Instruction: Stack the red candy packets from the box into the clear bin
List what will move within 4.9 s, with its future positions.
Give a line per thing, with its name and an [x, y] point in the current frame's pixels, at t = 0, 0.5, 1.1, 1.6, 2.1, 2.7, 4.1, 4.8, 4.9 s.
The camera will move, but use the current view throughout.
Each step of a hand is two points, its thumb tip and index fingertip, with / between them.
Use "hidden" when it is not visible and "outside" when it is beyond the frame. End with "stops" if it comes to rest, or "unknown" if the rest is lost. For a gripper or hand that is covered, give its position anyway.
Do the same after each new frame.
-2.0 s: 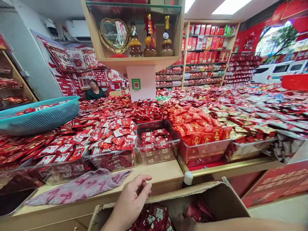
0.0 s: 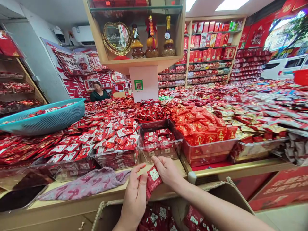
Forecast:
red candy packet: [153, 179] [152, 175] [145, 174] [147, 180] [152, 132] [150, 139] hidden hidden hidden
left hand: [148, 173]/[146, 164] [156, 177]/[157, 176] [146, 170]/[141, 158] [145, 172]/[142, 164] [140, 170]/[138, 165] [144, 174]/[144, 170] [151, 178]/[152, 176] [150, 173]/[152, 172] [150, 173]/[152, 174]
right hand: [152, 157]/[159, 169] [157, 156]/[161, 168] [150, 176]/[151, 178] [148, 184]/[150, 171] [157, 129]/[155, 128] [154, 136]/[152, 138] outside [153, 166]/[158, 175] [154, 165]/[160, 175]

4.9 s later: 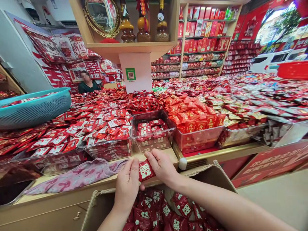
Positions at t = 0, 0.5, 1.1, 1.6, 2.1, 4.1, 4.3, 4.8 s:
red candy packet: [145, 171] [137, 161] [133, 162] [155, 123] hidden hidden hidden hidden
red candy packet: hidden hidden hidden hidden hidden hidden [146, 184] [150, 126]
left hand: [142, 161]/[144, 163] [135, 158]/[132, 150] [127, 157]/[128, 155] [137, 164]/[136, 161] [137, 166]/[138, 164] [139, 165]/[139, 164] [138, 165]/[139, 163] [138, 166]/[139, 165]
right hand: [146, 154]/[153, 163] [144, 159]/[146, 155] [140, 161]/[142, 159] [157, 120]/[156, 117] [153, 123]/[155, 121] unknown

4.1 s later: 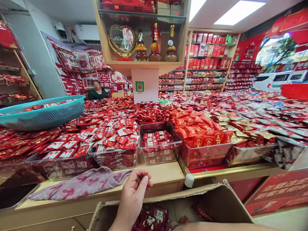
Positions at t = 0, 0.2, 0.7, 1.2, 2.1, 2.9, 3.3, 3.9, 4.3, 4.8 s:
red candy packet: hidden [158, 198] [157, 137] [148, 157] [155, 187] [156, 187] [155, 191] [152, 171] [146, 175] [151, 172]
left hand: [148, 176]/[148, 176] [147, 176]/[148, 174] [147, 177]/[148, 177] [145, 176]/[142, 161] [151, 177]/[146, 187] [149, 176]/[150, 178] [158, 180]/[157, 174] [144, 170]/[155, 167] [142, 168]/[148, 160] [150, 174]/[150, 165]

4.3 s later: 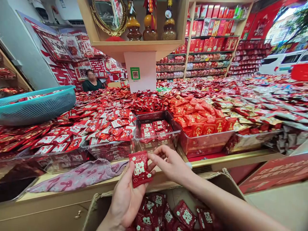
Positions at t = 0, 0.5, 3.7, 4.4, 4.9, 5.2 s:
red candy packet: [140, 169] [145, 165] hidden hidden hidden hidden
left hand: [136, 162]/[142, 152] [144, 167]/[144, 158] [146, 168]/[146, 165] [146, 165]/[150, 168] [145, 163]/[146, 175] [142, 165]/[143, 175]
right hand: [151, 156]/[153, 158] [146, 176]/[149, 169] [165, 225]/[170, 216] [151, 161]/[153, 166] [153, 161]/[158, 170] [155, 160]/[158, 169]

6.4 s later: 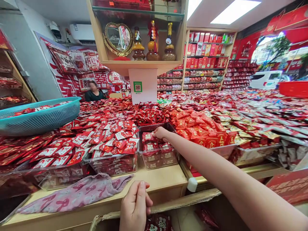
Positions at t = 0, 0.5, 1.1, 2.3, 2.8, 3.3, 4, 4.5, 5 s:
red candy packet: hidden hidden hidden hidden hidden hidden [159, 198] [162, 191] [165, 195]
left hand: [145, 183]/[149, 187] [149, 185]/[153, 190] [150, 184]/[153, 189] [149, 185]/[153, 191] [149, 183]/[152, 190] [150, 184]/[153, 192] [162, 191]/[157, 178] [162, 185]/[163, 181] [160, 185]/[161, 184]
right hand: [152, 136]/[153, 137] [150, 138]/[152, 137] [152, 139]/[152, 137] [154, 137]/[153, 137] outside unknown

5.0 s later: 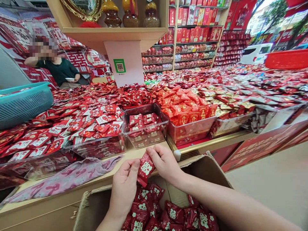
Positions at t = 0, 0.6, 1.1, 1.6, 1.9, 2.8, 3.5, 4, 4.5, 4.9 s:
red candy packet: [145, 169] [142, 159] [140, 165] [146, 144] [147, 113] hidden hidden hidden hidden hidden
left hand: [139, 161]/[142, 160] [139, 166]/[137, 152] [129, 160]/[133, 160] [122, 158]/[128, 160] [121, 155]/[126, 158] [132, 165]/[134, 169] [132, 163]/[134, 168] [133, 163]/[135, 169] [129, 162]/[134, 166] [113, 159]/[126, 157]
right hand: [148, 148]/[153, 159] [148, 149]/[148, 148] [149, 152]/[151, 163] [141, 144]/[143, 139] [142, 107]/[144, 104] [152, 120]/[150, 121] [162, 212]/[163, 219] [166, 215]/[160, 217] unknown

